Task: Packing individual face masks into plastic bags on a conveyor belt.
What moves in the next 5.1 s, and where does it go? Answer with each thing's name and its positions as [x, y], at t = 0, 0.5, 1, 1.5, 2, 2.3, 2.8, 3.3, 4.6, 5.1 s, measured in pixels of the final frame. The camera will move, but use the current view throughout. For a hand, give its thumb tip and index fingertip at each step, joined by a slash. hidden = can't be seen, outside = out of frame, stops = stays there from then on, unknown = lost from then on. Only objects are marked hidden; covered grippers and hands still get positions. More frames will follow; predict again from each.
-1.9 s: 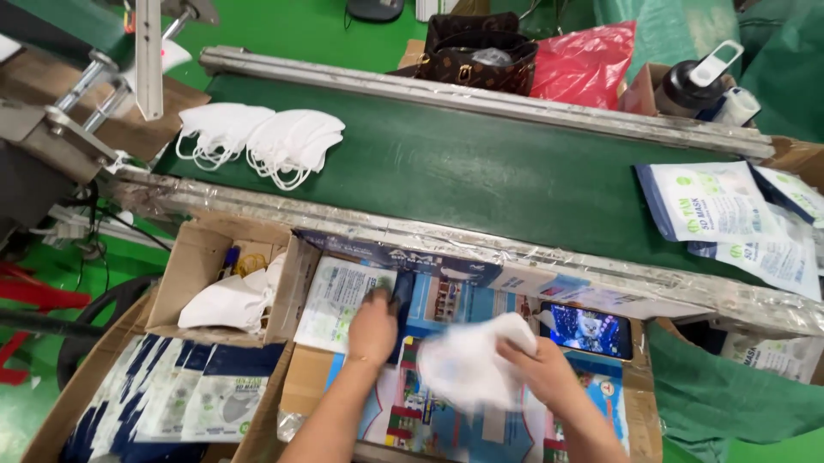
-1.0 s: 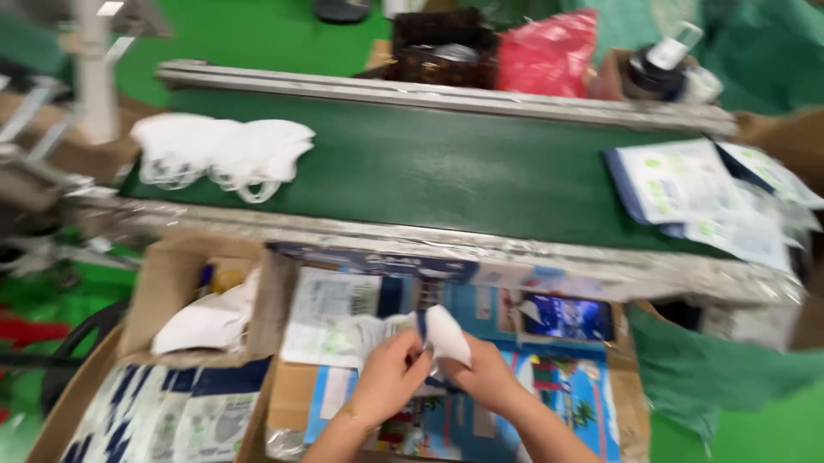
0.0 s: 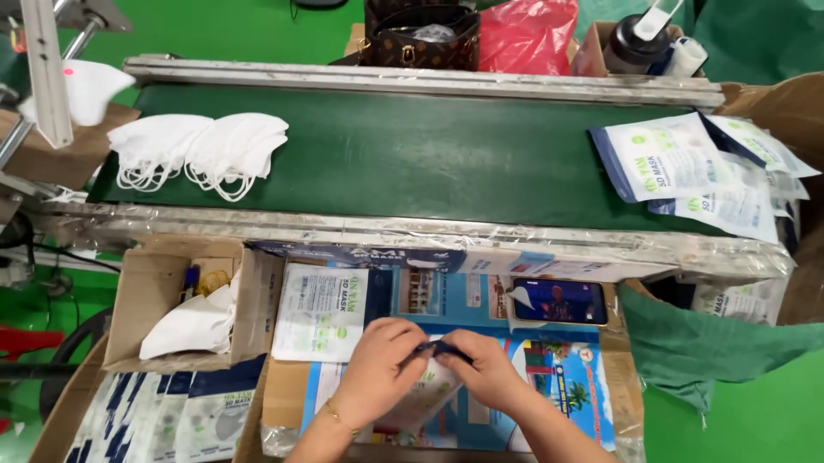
stack of white masks: [237, 148] [237, 148] [273, 146] [389, 202] [436, 330] [441, 350] [438, 338] [439, 342] [438, 401] [436, 330]
white and navy mask bag: [420, 388] [399, 409] [625, 192] [695, 156] stops
left hand: [423, 351]/[422, 343] [422, 365]/[414, 357] [344, 199]/[309, 154] [364, 222]/[370, 217] [427, 372]/[415, 293] [429, 359]/[438, 324] [434, 358]/[435, 309] [429, 367]/[435, 304] [380, 322]/[371, 327] [413, 338]/[406, 342]
right hand: [440, 361]/[440, 340] [440, 371]/[452, 367] [526, 301]/[511, 300] [481, 318]/[472, 306] [441, 362]/[455, 300] [438, 376]/[460, 303] [431, 364]/[441, 322] [429, 364]/[442, 312] [435, 391]/[425, 372] [434, 329]/[441, 315]

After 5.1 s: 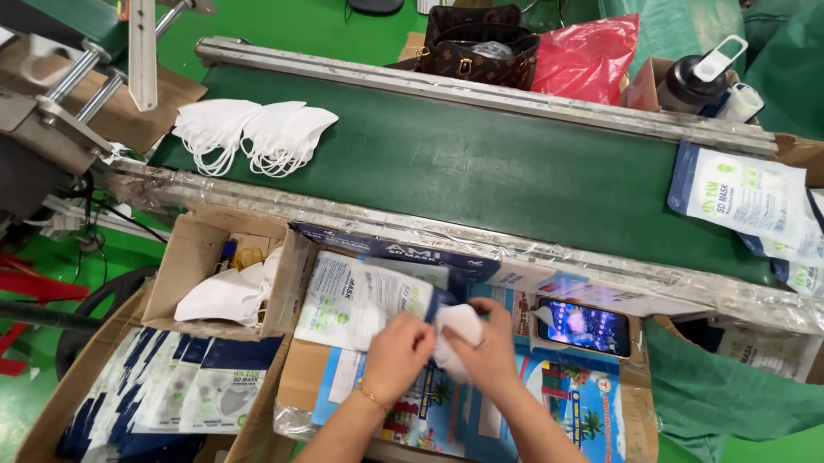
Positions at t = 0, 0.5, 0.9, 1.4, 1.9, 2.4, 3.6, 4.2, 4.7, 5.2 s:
stack of white masks: [457, 334] [450, 336] [441, 363] hidden hidden hidden hidden hidden hidden hidden
stack of white masks: [288, 135] [288, 135] [288, 135] [288, 135] [288, 135] [288, 135] [376, 143] [450, 314] [451, 355] [476, 360]
white and navy mask bag: [380, 304] [414, 322] [466, 365] [477, 392] [457, 405] [459, 347] [781, 206] stops
white and navy mask bag: hidden [376, 304] [376, 304] [376, 304] [376, 304] [376, 304] [376, 304] [376, 304] [376, 304] [351, 298]
left hand: [434, 338]/[427, 341] [429, 338]/[424, 330] [418, 328]/[419, 328] [425, 347]/[421, 334] [443, 382]/[437, 373] [411, 338]/[409, 327] [403, 194]/[382, 140] [423, 340]/[429, 301] [434, 368]/[448, 308] [401, 330]/[407, 306]
right hand: [454, 334]/[462, 321] [443, 355]/[441, 332] [440, 390]/[427, 370] [450, 369]/[451, 340] [448, 379]/[446, 370] [491, 367]/[492, 363] [467, 358]/[469, 350] [526, 330]/[472, 291] [431, 378]/[441, 328] [481, 379]/[475, 352]

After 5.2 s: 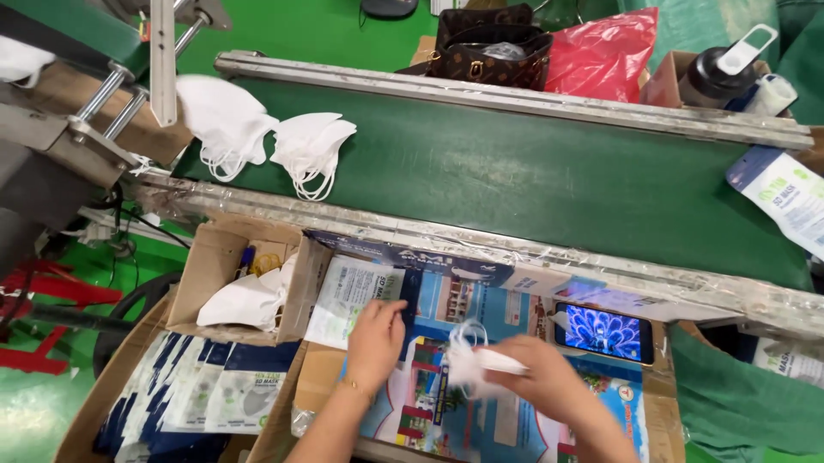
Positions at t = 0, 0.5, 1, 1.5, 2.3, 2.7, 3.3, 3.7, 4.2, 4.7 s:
stack of white masks: [487, 361] [556, 398] [434, 366] [462, 334] hidden hidden hidden hidden hidden hidden
stack of white masks: [310, 147] [310, 147] [310, 147] [310, 147] [310, 147] [310, 147] [377, 143] [488, 228] [463, 340] [472, 349]
white and navy mask bag: [360, 300] [357, 301] [381, 319] [418, 344] [446, 395] [440, 401] [644, 226] [707, 186] stops
left hand: [414, 333]/[419, 308] [401, 310]/[390, 300] [425, 332]/[414, 329] [440, 340]/[432, 332] [455, 375]/[449, 367] [455, 370]/[443, 369] [419, 200]/[398, 144] [446, 258]/[457, 247] [453, 365]/[458, 309] [455, 366]/[470, 317]
right hand: [494, 381]/[487, 355] [506, 365]/[498, 353] [442, 358]/[448, 336] [462, 371]/[462, 363] [461, 375]/[460, 368] [460, 371]/[458, 366] [587, 316]/[563, 310] [542, 327]/[536, 293] [458, 380]/[481, 320] [469, 370]/[467, 343]

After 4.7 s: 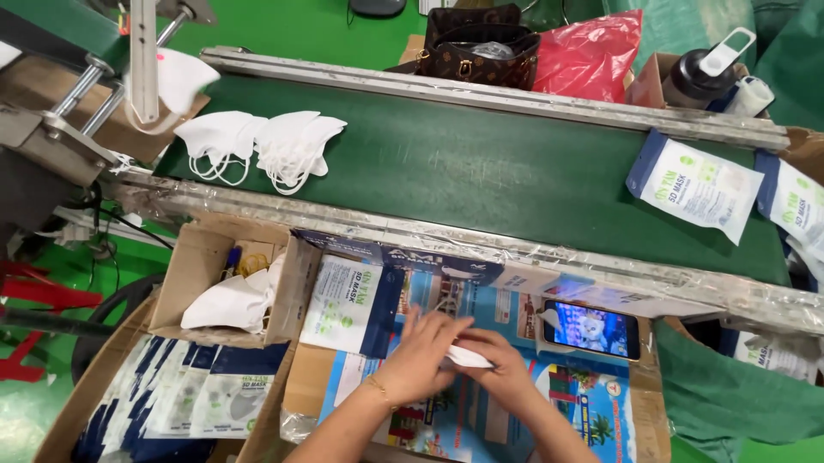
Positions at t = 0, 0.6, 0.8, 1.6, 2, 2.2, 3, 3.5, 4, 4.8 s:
stack of white masks: [467, 356] [552, 393] [489, 341] [399, 369] [420, 380] [451, 340] [454, 365] hidden hidden hidden
stack of white masks: [296, 145] [296, 145] [296, 145] [296, 145] [296, 145] [296, 145] [296, 145] [296, 145] [296, 145] [399, 132]
white and navy mask bag: [350, 306] [348, 296] [350, 297] [366, 310] [365, 310] [391, 300] [429, 352] [437, 393] [442, 398] [739, 216]
left hand: [448, 362]/[464, 312] [376, 303]/[376, 287] [380, 302]/[377, 288] [405, 317]/[402, 316] [411, 324]/[406, 317] [436, 345]/[417, 331] [432, 323]/[433, 320] [437, 347]/[433, 336] [439, 362]/[438, 356] [383, 160]/[377, 135]
right hand: [463, 365]/[460, 337] [518, 349]/[511, 341] [514, 332]/[507, 329] [429, 353]/[427, 332] [445, 349]/[447, 310] [452, 331]/[452, 318] [455, 364]/[448, 354] [453, 369]/[454, 345] [454, 374]/[462, 367] [534, 331]/[522, 325]

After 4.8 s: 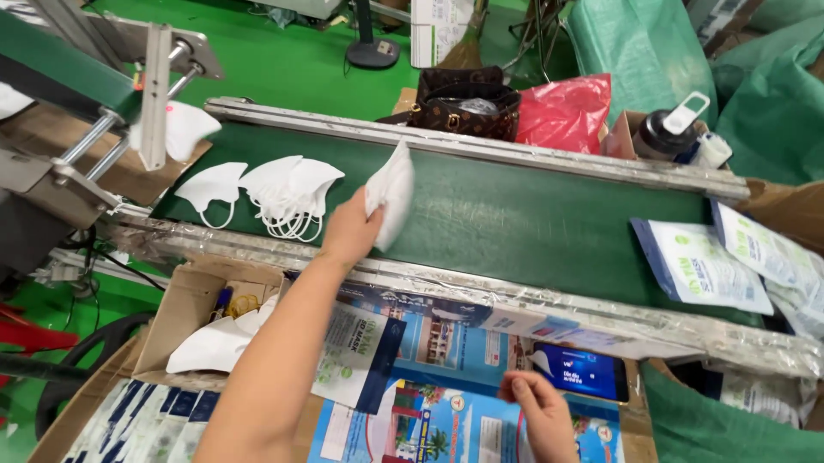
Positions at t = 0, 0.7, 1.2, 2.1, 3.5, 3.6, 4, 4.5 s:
stack of white masks: [390, 193] [448, 395] [452, 394] [487, 461] hidden hidden hidden hidden
white and navy mask bag: [357, 356] [357, 356] [357, 356] [369, 356] [420, 433] [411, 431] [422, 432] [431, 437]
left hand: [375, 217]/[370, 195] [436, 417]/[442, 352] [430, 413]/[447, 358] [405, 368]/[394, 372] [426, 372]/[423, 377] [440, 384]/[437, 383] [440, 402]/[432, 400] [429, 402]/[427, 397]
right hand: [521, 379]/[510, 373] [444, 419]/[456, 365] [458, 401]/[454, 370] [469, 428]/[462, 426] [454, 421]/[441, 408] [453, 457]/[448, 451] [442, 432]/[433, 387] [452, 412]/[450, 400]

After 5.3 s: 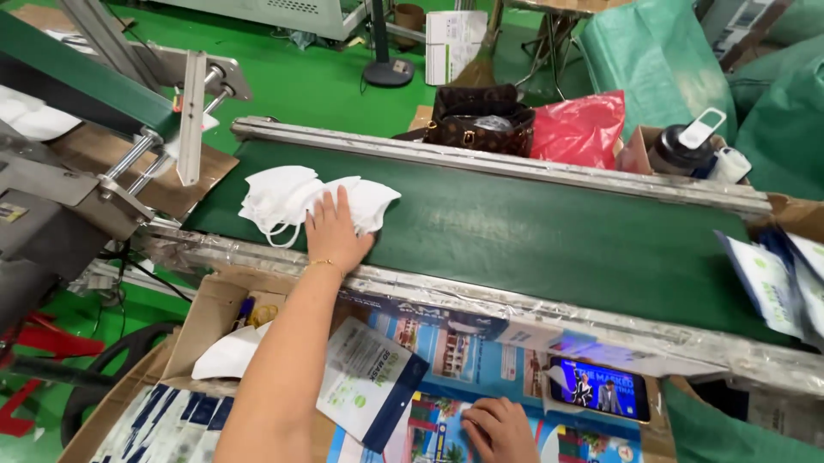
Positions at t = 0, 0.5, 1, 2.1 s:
stack of white masks: [357, 203] [465, 356] [475, 396] [517, 436]
left hand: [371, 234]/[341, 181] [438, 362]/[451, 356] [458, 422]/[473, 361] [395, 385]/[390, 378]
right hand: [471, 422]/[472, 408] [507, 370]/[486, 348] [470, 422]/[486, 372] [529, 420]/[521, 413]

